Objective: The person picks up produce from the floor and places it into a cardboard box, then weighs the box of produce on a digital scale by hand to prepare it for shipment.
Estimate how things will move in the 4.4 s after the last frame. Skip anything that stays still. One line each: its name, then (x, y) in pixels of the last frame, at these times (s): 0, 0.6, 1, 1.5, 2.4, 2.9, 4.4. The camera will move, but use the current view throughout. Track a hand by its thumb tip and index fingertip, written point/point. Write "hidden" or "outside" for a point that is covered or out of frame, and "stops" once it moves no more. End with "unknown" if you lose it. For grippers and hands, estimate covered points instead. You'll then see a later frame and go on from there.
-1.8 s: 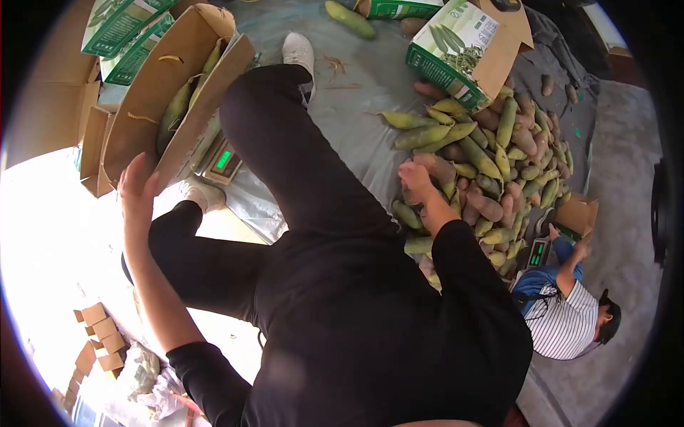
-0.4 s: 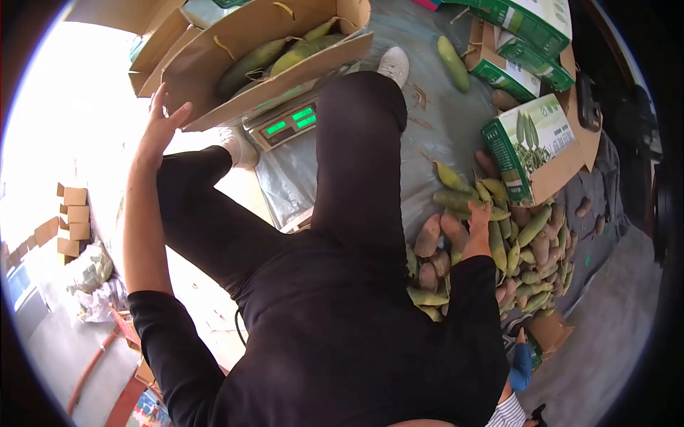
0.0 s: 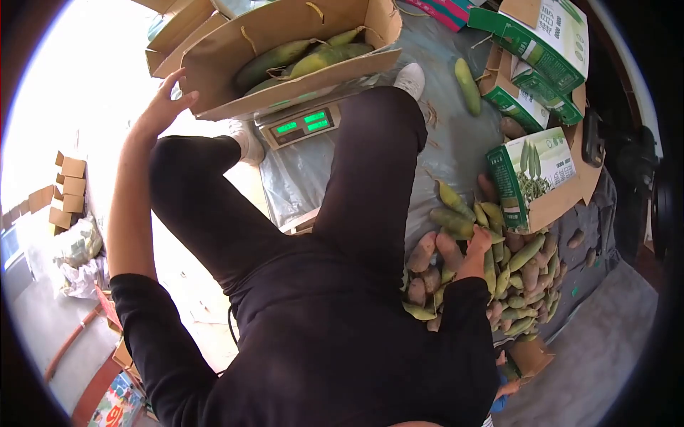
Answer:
green and white cardboard box: (289, 59) (289, 59) (289, 59) (289, 59) (289, 59) (287, 49) (171, 217)
green radish: (452, 222) (447, 218) (451, 210) (429, 22) (253, 66) stops
left hand: (196, 93)/(184, 70) (189, 86)/(181, 69) (191, 93)/(183, 69) (193, 94)/(183, 70) (184, 86)/(173, 71) (182, 76)/(180, 87) (152, 266)/(155, 270)
right hand: (475, 225)/(482, 227) (469, 218)/(472, 218) (469, 210)/(467, 207) (526, 33)/(508, 19) (387, 3)/(400, 7) (387, 26)/(402, 29) (171, 179)/(174, 172)

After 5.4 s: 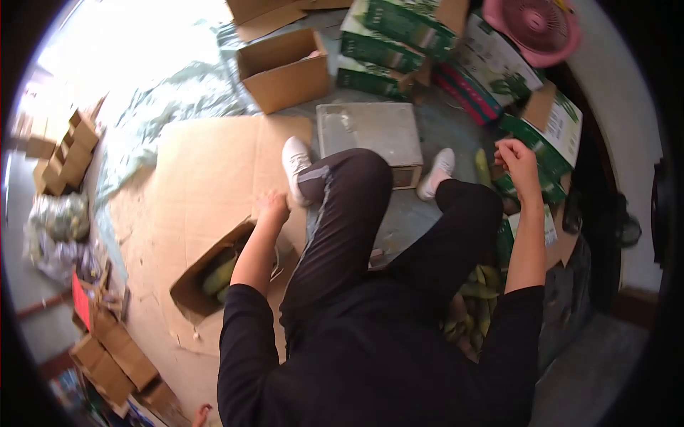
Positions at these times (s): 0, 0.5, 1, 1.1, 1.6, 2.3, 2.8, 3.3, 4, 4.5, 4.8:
green and white cardboard box: (541, 233) (541, 233) (541, 233) (541, 233) (541, 233) (535, 244) (524, 242) (541, 252) (447, 89) (389, 107) (390, 114)
left hand: (286, 213)/(280, 201) (278, 246)/(273, 237) (258, 283)/(254, 275) (258, 279)/(256, 271) (268, 164)/(264, 157) (375, 122)/(374, 111) (374, 125)/(374, 113) (372, 129)/(371, 115) (364, 129)/(357, 123) (361, 127)/(353, 126) (365, 128)/(360, 124)
right hand: (500, 148)/(496, 148) (463, 260)/(459, 263) (459, 276)/(458, 276) (464, 279)/(463, 278) (514, 288)/(514, 291) (526, 268)/(525, 271) (522, 262)/(519, 258) (547, 264)/(547, 259) (511, 150)/(510, 145) (453, 134)/(449, 125) (487, 151)/(486, 141)

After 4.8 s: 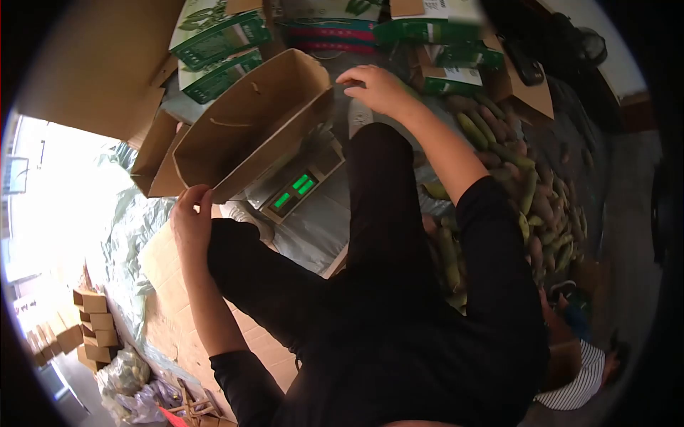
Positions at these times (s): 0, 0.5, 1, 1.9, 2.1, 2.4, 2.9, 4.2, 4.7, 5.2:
green radish: hidden hidden hidden (438, 221) (435, 184) (395, 66) (228, 140) hidden hidden hidden
green radish: hidden hidden (463, 221) (463, 221) (463, 221) (463, 221) (463, 221) (469, 222) (452, 212) (441, 111)
left hand: (209, 191)/(206, 189) (214, 188)/(212, 179) (241, 177)/(236, 152) (256, 184)/(252, 177) (253, 184)/(252, 175) (250, 184)/(252, 174) (256, 185)/(251, 175) (257, 184)/(251, 175) (255, 184)/(250, 176) (251, 185)/(252, 175)
right hand: (349, 92)/(341, 83) (400, 218)/(397, 215) (425, 227)/(426, 222) (433, 229)/(442, 211) (434, 186)/(443, 166) (395, 83)/(401, 44) (238, 157)/(228, 128) (448, 224)/(446, 217) (452, 216)/(452, 205) (456, 120)/(464, 98)

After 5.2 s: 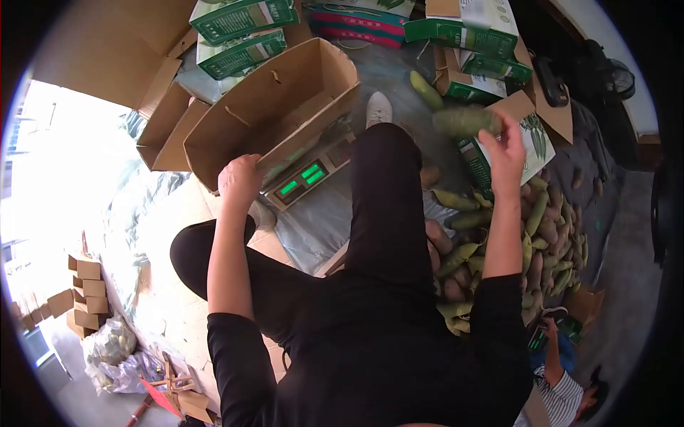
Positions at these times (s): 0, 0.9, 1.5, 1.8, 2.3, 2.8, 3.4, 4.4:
green and white cardboard box: (273, 115) (281, 120) (287, 121) (285, 122) (285, 116) (274, 114) (269, 116) (282, 121)
green radish: (467, 122) (284, 123) hidden hidden hidden hidden hidden hidden
green radish: (457, 259) (457, 259) (457, 259) (457, 259) (457, 259) (453, 256) (465, 148) (289, 116)
right hand: (482, 134)/(494, 113) (361, 88)/(362, 68) (441, 249)/(446, 250) (466, 250)/(472, 250) (466, 237)/(474, 233) (469, 239)/(471, 238) (488, 149)/(494, 157) (382, 77)/(379, 66)

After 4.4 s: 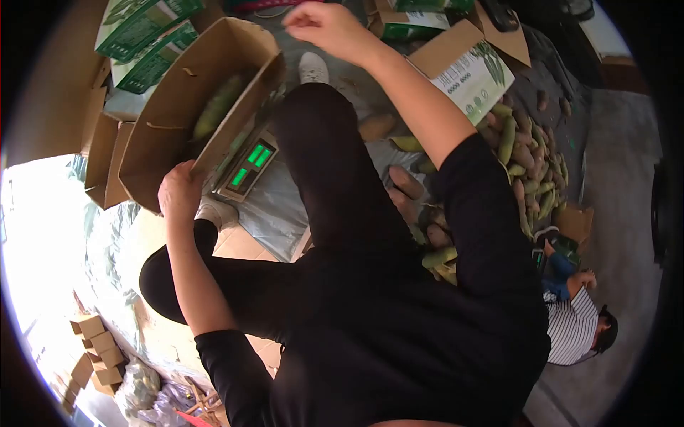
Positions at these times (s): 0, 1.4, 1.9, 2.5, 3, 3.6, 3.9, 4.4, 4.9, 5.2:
green and white cardboard box: (203, 115) (198, 105) (193, 110) (186, 115) (206, 111) (206, 114) (209, 112) (198, 109) (185, 117) (178, 123)
reddish sweet potato: (405, 180) (401, 178) (391, 88) (207, 68) hidden hidden hidden hidden (244, 98) (244, 98)
green radish: (479, 202) (479, 202) (479, 202) (479, 202) (479, 202) (479, 202) (468, 200) (450, 208) (428, 163) (369, 72)
left hand: (202, 174)/(196, 163) (200, 173)/(195, 167) (199, 175)/(197, 169) (197, 176)/(195, 166) (202, 172)/(193, 163) (201, 173)/(195, 164) (201, 173)/(195, 163) (202, 175)/(198, 168) (189, 185)/(187, 178) (187, 193)/(179, 176)
right hand: (295, 34)/(288, 23) (397, 182)/(402, 161) (381, 105)/(388, 75) (212, 80)/(186, 51) (380, 110)/(380, 96) (468, 200)/(471, 191) (478, 207)/(479, 198) (462, 225)/(469, 203) (456, 183)/(457, 173) (426, 98)/(416, 76)

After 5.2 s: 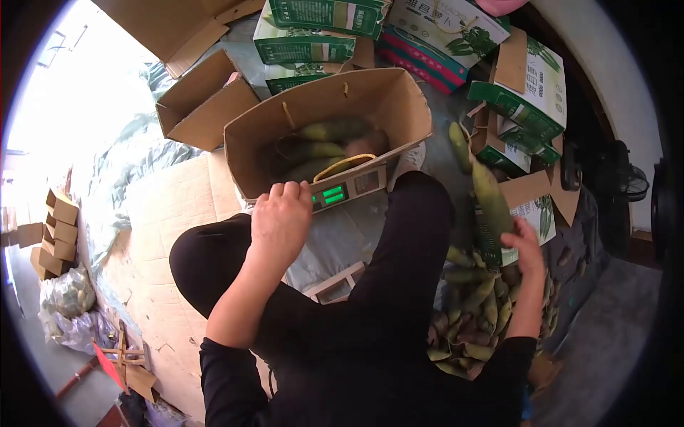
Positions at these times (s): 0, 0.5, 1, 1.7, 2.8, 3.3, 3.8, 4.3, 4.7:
green radish: (492, 208) (381, 126) (344, 147) (305, 171) (274, 155) (299, 164) stops
reddish sweet potato: (420, 298) (420, 298) (420, 298) (420, 298) (420, 298) (420, 298) (420, 298) (420, 292) (432, 270)
left hand: (299, 204)/(301, 184) (300, 209)/(300, 193) (303, 205)/(301, 197) (312, 202)/(304, 198) (312, 211)/(304, 194) (312, 205)/(315, 180) (313, 202)/(316, 176) (265, 209)/(272, 192) (263, 204)/(269, 195)
right hand: (504, 239)/(504, 216) (424, 137)/(418, 118) (348, 125)/(349, 119) (432, 152)/(429, 136) (294, 167)/(279, 142) (448, 155)/(446, 133) (433, 286)/(438, 280) (417, 289)/(427, 285) (412, 286)/(415, 285)

